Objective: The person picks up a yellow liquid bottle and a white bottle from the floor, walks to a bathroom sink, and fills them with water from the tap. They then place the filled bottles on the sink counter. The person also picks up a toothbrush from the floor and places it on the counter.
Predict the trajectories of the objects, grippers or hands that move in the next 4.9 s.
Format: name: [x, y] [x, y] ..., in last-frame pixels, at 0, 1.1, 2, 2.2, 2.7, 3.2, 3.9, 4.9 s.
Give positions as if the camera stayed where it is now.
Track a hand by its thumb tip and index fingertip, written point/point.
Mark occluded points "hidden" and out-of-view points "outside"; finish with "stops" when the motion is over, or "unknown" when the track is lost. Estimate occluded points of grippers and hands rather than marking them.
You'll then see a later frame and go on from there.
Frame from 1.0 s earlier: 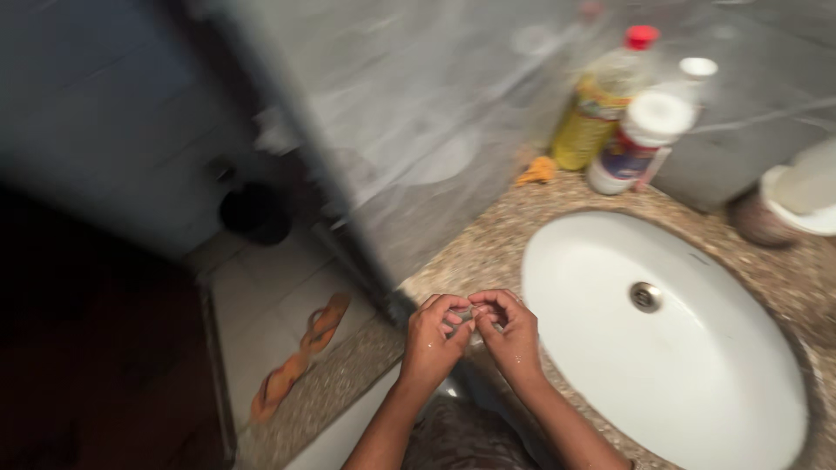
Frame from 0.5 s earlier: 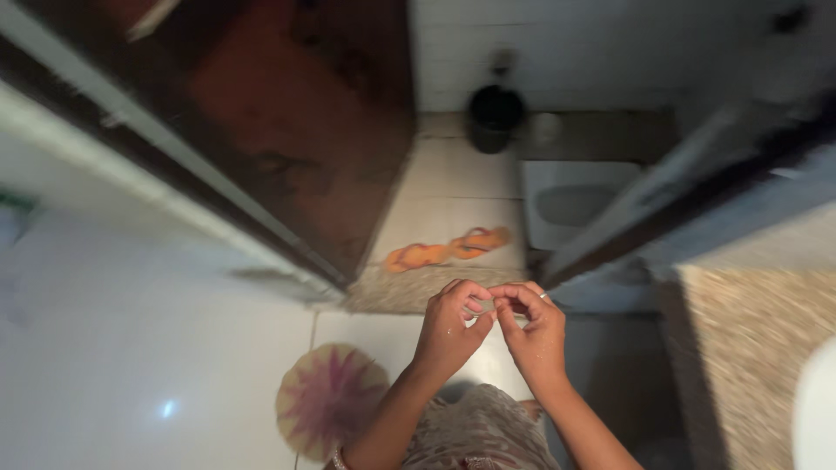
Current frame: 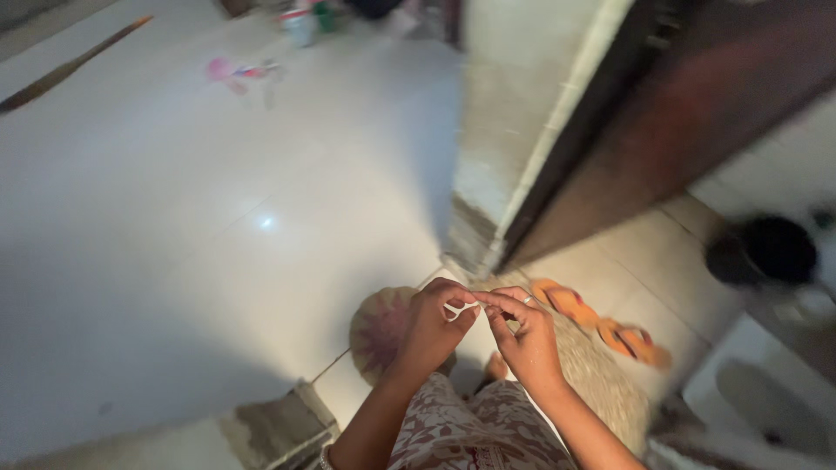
left hand: [477, 309]/[472, 300] [324, 143]/[298, 131] [184, 51]/[173, 43] [195, 42]/[183, 31] outside outside outside outside
right hand: [490, 311]/[478, 295] [319, 129]/[293, 122] [193, 45]/[169, 35] [195, 28]/[175, 20] outside outside outside outside

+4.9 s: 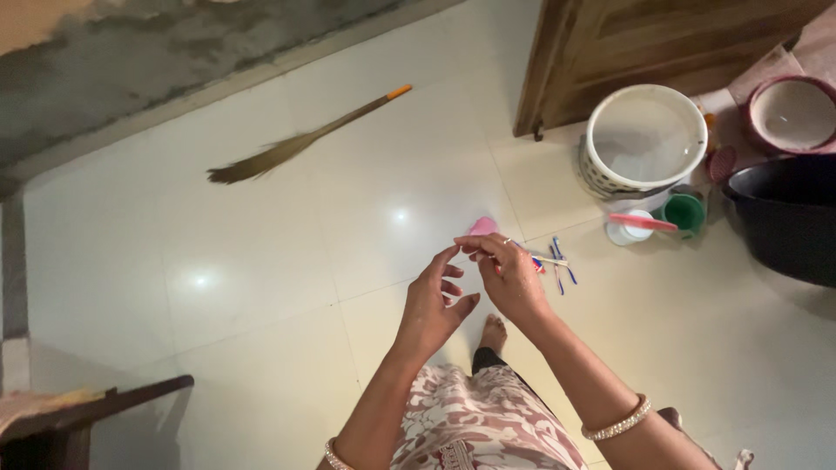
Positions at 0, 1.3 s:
left hand: [478, 298]/[458, 248] [462, 251]/[464, 231]
right hand: [486, 257]/[461, 241] [498, 269]/[498, 257]

